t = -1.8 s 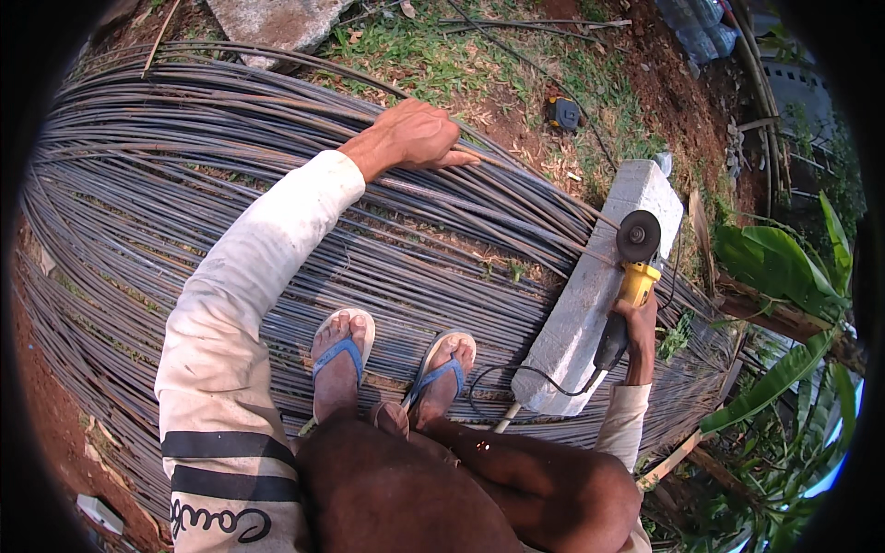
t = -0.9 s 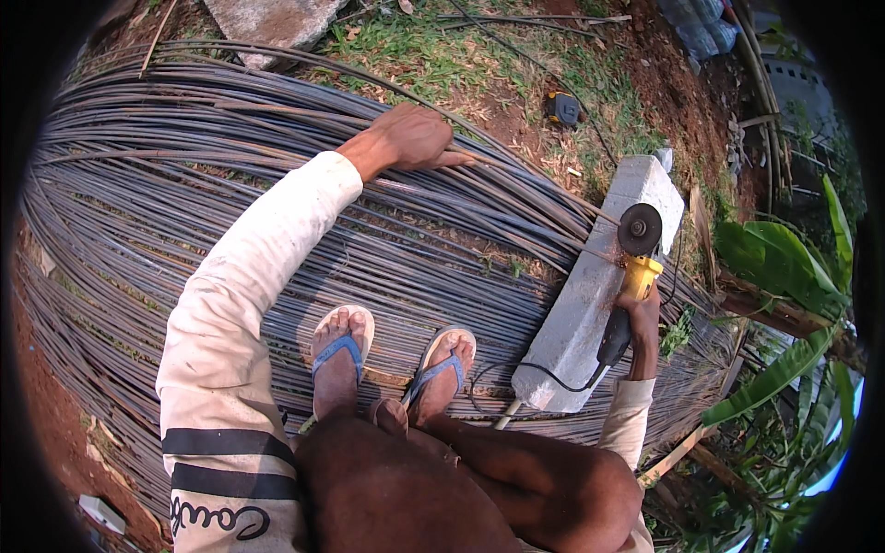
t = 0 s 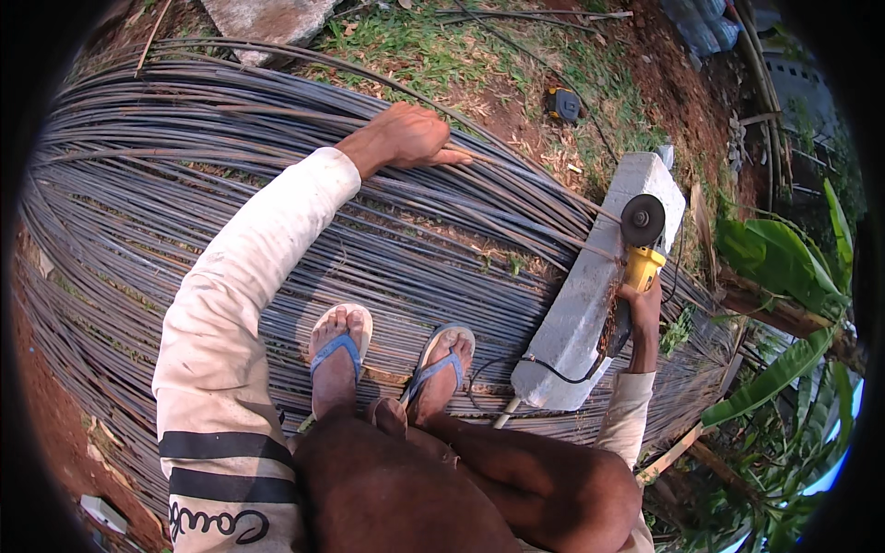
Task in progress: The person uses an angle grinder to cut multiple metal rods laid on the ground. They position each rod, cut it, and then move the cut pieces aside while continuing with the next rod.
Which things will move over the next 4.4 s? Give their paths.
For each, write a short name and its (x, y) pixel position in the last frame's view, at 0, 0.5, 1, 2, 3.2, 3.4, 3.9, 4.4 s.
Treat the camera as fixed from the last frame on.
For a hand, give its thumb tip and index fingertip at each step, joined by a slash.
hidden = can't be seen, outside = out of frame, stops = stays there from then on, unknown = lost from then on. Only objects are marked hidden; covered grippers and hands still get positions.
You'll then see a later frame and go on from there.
yellow and black angle grinder: (639, 271) (640, 274) (639, 274) (649, 331) (641, 346) (641, 350) (641, 354) (650, 359)
short grey ribbed rebar rod: (436, 142) (436, 142) (435, 144) (441, 76) (440, 86) (419, 128) (450, 61) (420, 126)
rusty brown rebar rod: hidden hidden hidden (453, 87) (425, 83) (405, 117) (459, 64) (416, 117)
left hand: (468, 162)/(416, 146) (470, 163)/(414, 147) (471, 165)/(410, 150) (496, 123)/(451, 99) (491, 121)/(434, 101) (464, 146)/(426, 139) (504, 110)/(441, 80) (459, 142)/(420, 138)
right hand: (620, 290)/(632, 267) (620, 292)/(633, 269) (621, 292)/(631, 271) (626, 339)/(638, 328) (622, 349)/(633, 339) (622, 354)/(635, 343) (620, 359)/(634, 348) (628, 362)/(641, 353)

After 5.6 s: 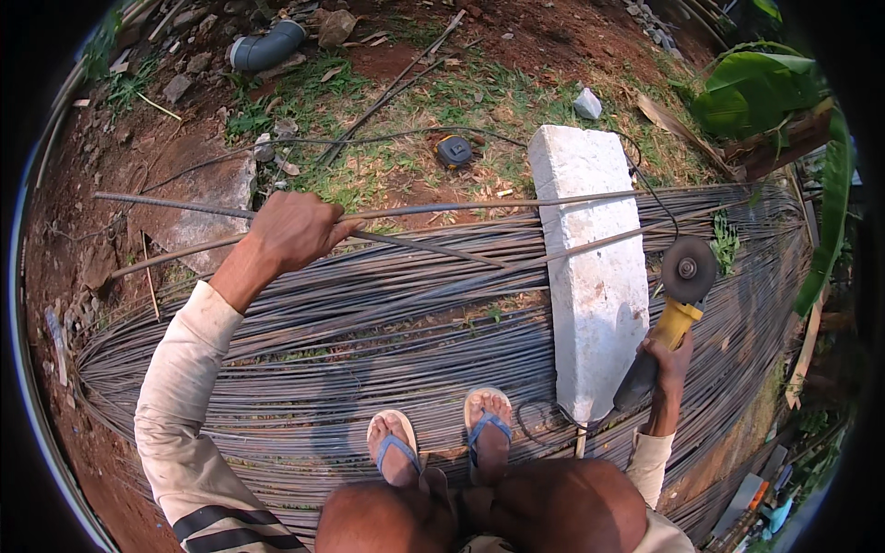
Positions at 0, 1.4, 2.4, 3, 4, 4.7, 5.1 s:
short grey ribbed rebar rod: (311, 225) (348, 259) (330, 208) (342, 252) (335, 310) stops
rusty brown rebar rod: (318, 220) (341, 257) (332, 206) (343, 210) stops
left hand: (354, 229)/(325, 229) (373, 259)/(351, 262) (356, 207)/(348, 198) (400, 254)/(384, 246) (379, 303)/(366, 302) (373, 301)/(361, 306) (372, 302)/(360, 307)
right hand: (648, 341)/(662, 320) (650, 342)/(665, 322) (662, 345)/(679, 321) (642, 318)/(656, 302) (629, 316)/(644, 298) stops

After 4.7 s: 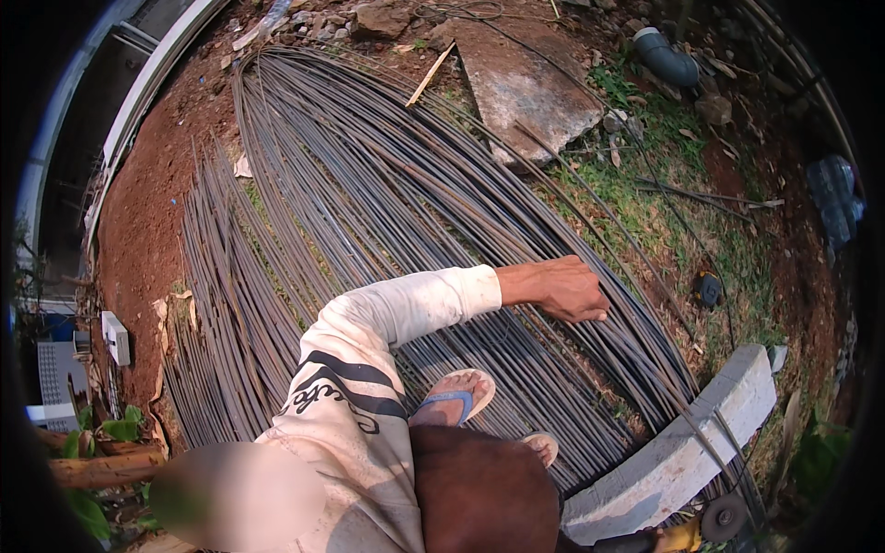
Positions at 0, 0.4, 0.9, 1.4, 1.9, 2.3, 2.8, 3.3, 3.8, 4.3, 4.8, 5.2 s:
yellow and black angle grinder: (682, 536) (681, 537) (661, 538) (666, 483) (667, 473) (668, 472) (665, 474) (665, 474) (669, 471) (668, 471) (664, 479) (676, 466)
short grey ribbed rebar rod: (570, 283) (569, 286) (577, 311) (579, 313) (579, 311) (582, 310) (581, 310) (580, 308) (581, 295) (581, 291) stops
left hand: (605, 317)/(586, 306) (605, 316)/(584, 305) (589, 314)/(562, 303) (587, 312)/(562, 302) (589, 314)/(564, 302) (589, 314)/(564, 302) (591, 314)/(565, 303) (591, 312)/(560, 302) (594, 299)/(559, 295) stops
right hand: (660, 506)/(674, 506) (658, 509)/(672, 509) (640, 533)/(662, 527) (642, 490)/(672, 473) (643, 480)/(671, 464) (645, 478)/(673, 462) (643, 481)/(671, 464) (641, 481)/(670, 464) (644, 476)/(672, 462) (643, 477)/(671, 462) (641, 485)/(669, 468) (651, 473)/(679, 456)

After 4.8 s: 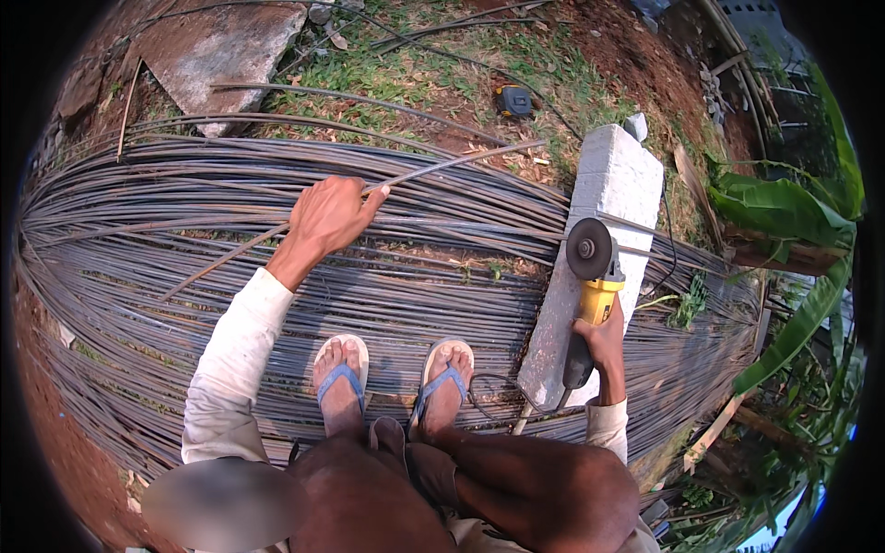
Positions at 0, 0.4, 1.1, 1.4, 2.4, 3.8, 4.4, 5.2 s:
yellow and black angle grinder: (595, 303) (597, 284) (598, 290) (596, 291) (594, 305) (597, 289) stops

